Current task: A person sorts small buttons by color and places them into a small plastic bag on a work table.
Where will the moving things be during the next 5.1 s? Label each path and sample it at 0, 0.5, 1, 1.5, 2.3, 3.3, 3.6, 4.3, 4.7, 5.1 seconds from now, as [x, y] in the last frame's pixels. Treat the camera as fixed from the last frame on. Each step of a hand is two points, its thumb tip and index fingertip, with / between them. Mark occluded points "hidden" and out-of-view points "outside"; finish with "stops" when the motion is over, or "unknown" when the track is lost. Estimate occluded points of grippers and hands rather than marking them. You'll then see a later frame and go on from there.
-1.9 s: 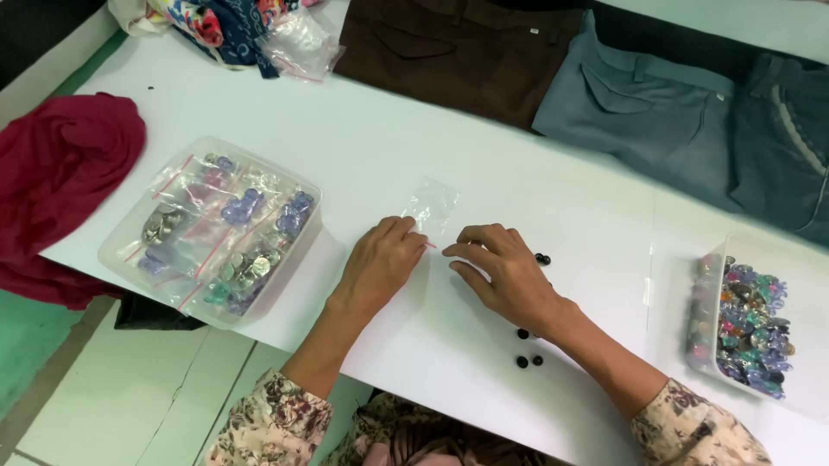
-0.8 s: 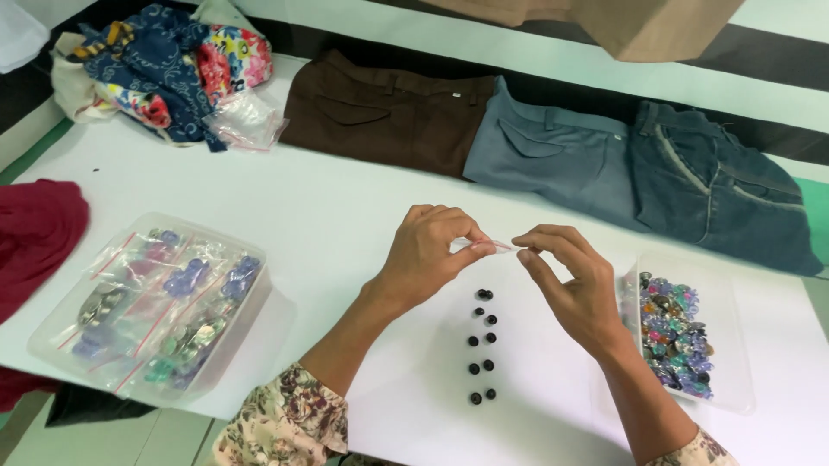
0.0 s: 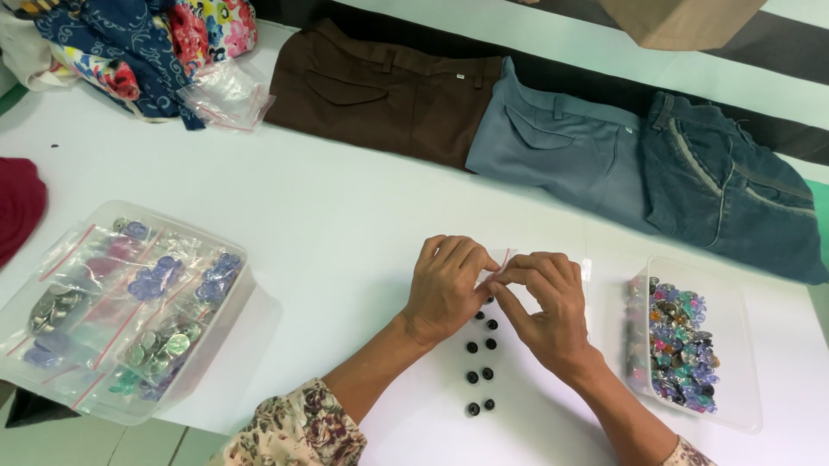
small clear zip bag with red seal: [497, 267] [488, 269] [470, 252] [470, 257] [481, 274] [468, 260] [477, 278] [459, 256] [458, 256] [465, 266]
pair of black buttons: [486, 320] [486, 320] [486, 320] [486, 320] [486, 320] [485, 318] [504, 293] hidden hidden hidden
left hand: [501, 274]/[490, 271] [499, 294]/[504, 248] [487, 279]/[482, 230] [483, 282]/[481, 237] [495, 302]/[497, 257] [475, 289]/[478, 242] [483, 311]/[491, 263] [468, 286]/[473, 240] [464, 288]/[470, 240] [470, 301]/[478, 253]
right hand: [493, 284]/[496, 283] [493, 284]/[498, 287] [506, 274]/[501, 266] [485, 303]/[484, 291] [509, 279]/[507, 262] [486, 326]/[478, 315] [503, 302]/[497, 288] [492, 319]/[483, 308] [481, 349]/[469, 343] [484, 345]/[474, 338]

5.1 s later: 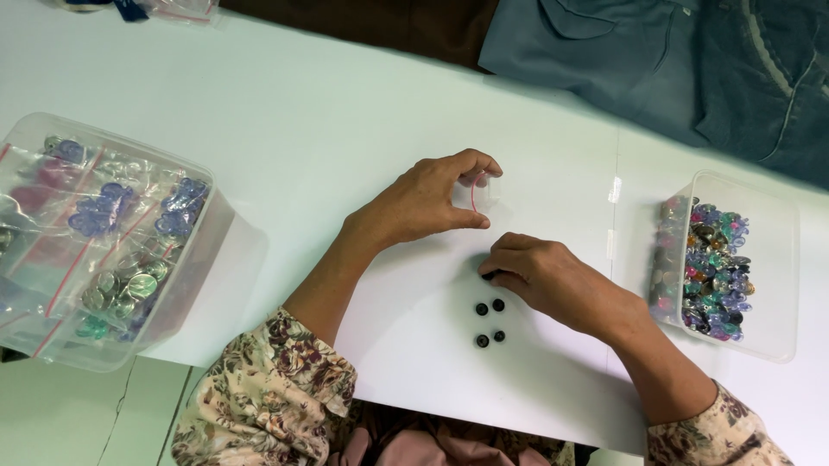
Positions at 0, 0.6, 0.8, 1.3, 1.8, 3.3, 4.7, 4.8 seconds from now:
small clear zip bag with red seal: [477, 193] [491, 220] [485, 211] [474, 199] [480, 207] [478, 208] [493, 219] [495, 214]
pair of black buttons: [488, 274] [492, 220] hidden hidden hidden hidden hidden hidden
left hand: [482, 233]/[492, 177] [496, 262]/[511, 209] [491, 249]/[504, 195] [479, 241]/[491, 184] [483, 248]/[495, 193] [486, 248]/[499, 193] [514, 217]/[525, 190] [521, 226]/[532, 185]
right hand: [496, 281]/[485, 273] [521, 229]/[513, 215] [514, 242]/[505, 234] [492, 320]/[475, 311] [493, 310]/[479, 305] [488, 347]/[471, 342] [489, 243]/[483, 214] [494, 237]/[491, 220]

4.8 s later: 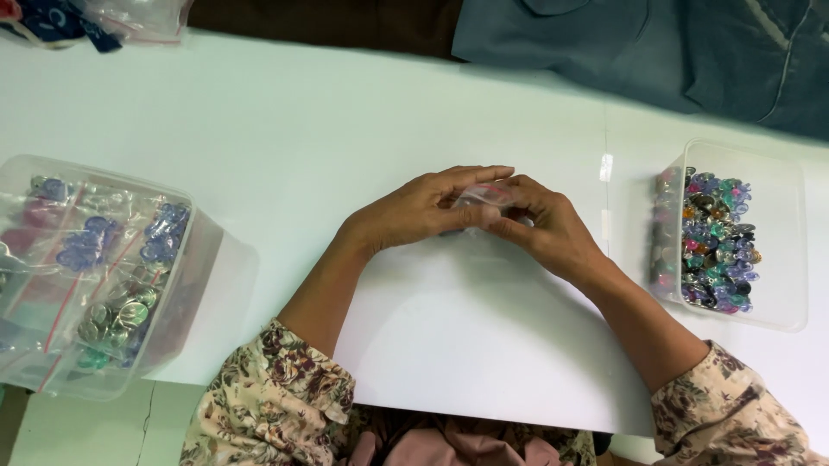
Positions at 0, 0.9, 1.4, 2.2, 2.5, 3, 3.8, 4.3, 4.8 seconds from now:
small clear zip bag with red seal: [479, 205] [507, 158] [509, 168] [504, 168] [509, 165] [509, 165] [505, 167] [503, 171] [507, 177]
left hand: [502, 215]/[513, 172] [481, 190]/[496, 156] [496, 185]/[492, 181] [491, 178]/[485, 186] [494, 179]/[483, 183] [509, 193]/[492, 188] [502, 190]/[496, 185] [500, 185]/[488, 180] [500, 182]/[493, 179]
right hand: [482, 228]/[478, 210] [503, 186]/[501, 181] [500, 187]/[497, 182] [502, 185]/[504, 194] [504, 182]/[506, 188] [506, 186]/[507, 190] [505, 189]/[508, 187] [519, 175]/[519, 175] [500, 196]/[498, 194]

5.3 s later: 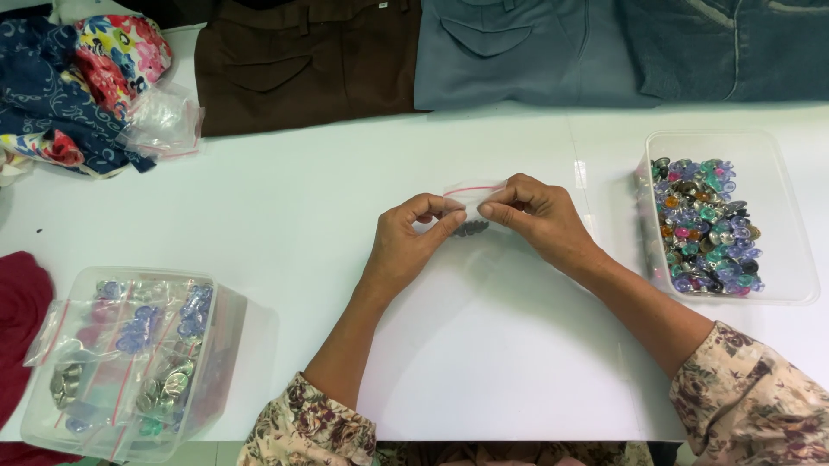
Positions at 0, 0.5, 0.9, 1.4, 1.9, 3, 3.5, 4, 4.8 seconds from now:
small clear zip bag with red seal: [473, 207] [471, 208] [470, 222] [474, 210] [467, 210] [468, 224] [476, 225] [459, 231] [339, 273]
left hand: [464, 216]/[459, 213] [462, 213]/[457, 212] [459, 217]/[454, 215] [465, 237]/[459, 236] [462, 223]/[455, 222] [458, 219]/[454, 218] [460, 218]/[456, 218] [435, 213]/[431, 211] [169, 400]/[165, 397]
right hand: [483, 212]/[483, 209] [477, 217]/[477, 203] [461, 248]/[466, 245] [470, 232]/[473, 231] [476, 222]/[477, 213] [479, 216]/[477, 208] [462, 242]/[462, 229] [455, 256]/[455, 252] [336, 291]/[326, 285]

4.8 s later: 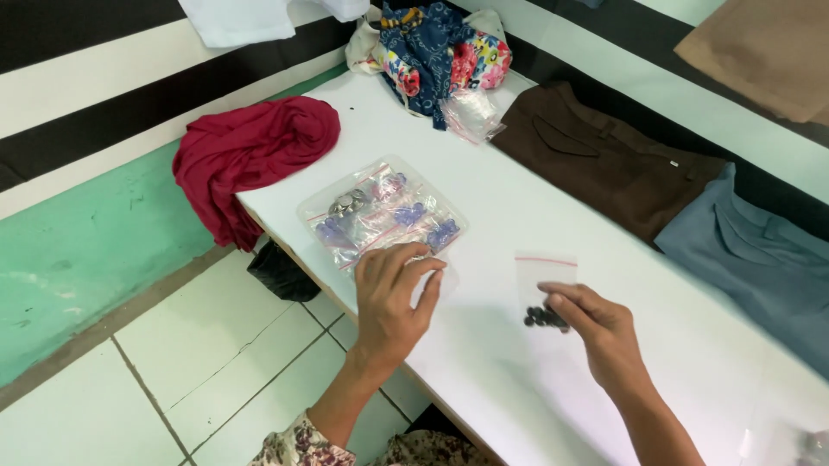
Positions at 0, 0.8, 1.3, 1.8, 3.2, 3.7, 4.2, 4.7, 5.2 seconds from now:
small clear zip bag with red seal: [545, 291] [420, 224] [420, 224] hidden hidden hidden hidden hidden hidden
left hand: [438, 269]/[439, 266] [450, 288]/[454, 283] [724, 440]/[752, 435] outside outside outside outside outside outside
right hand: [555, 301]/[540, 291] [555, 355]/[544, 331] outside outside outside outside outside outside outside

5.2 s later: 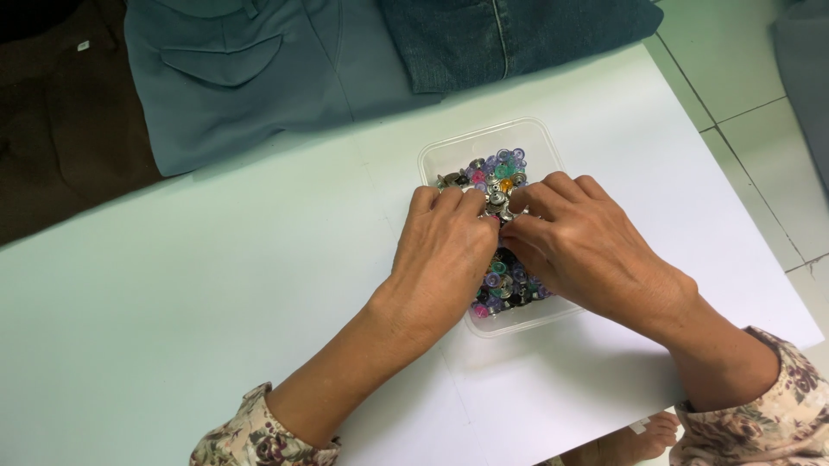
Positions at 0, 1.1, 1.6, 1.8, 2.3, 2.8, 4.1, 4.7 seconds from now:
translucent purple button: hidden hidden hidden hidden hidden hidden [371, 322] [331, 305]
left hand: [466, 238]/[477, 250] [309, 260]/[312, 245] [436, 196]/[441, 193] [474, 167]/[481, 168] [468, 161]/[474, 163] [453, 177]/[461, 173] [317, 321]/[306, 307] [327, 315]/[318, 304]
right hand: [508, 236]/[509, 235] [360, 251]/[359, 244] [524, 143]/[517, 132] [523, 152]/[515, 146] [510, 171]/[507, 158] [503, 179]/[498, 168] [382, 318]/[371, 316] [338, 299]/[336, 294]

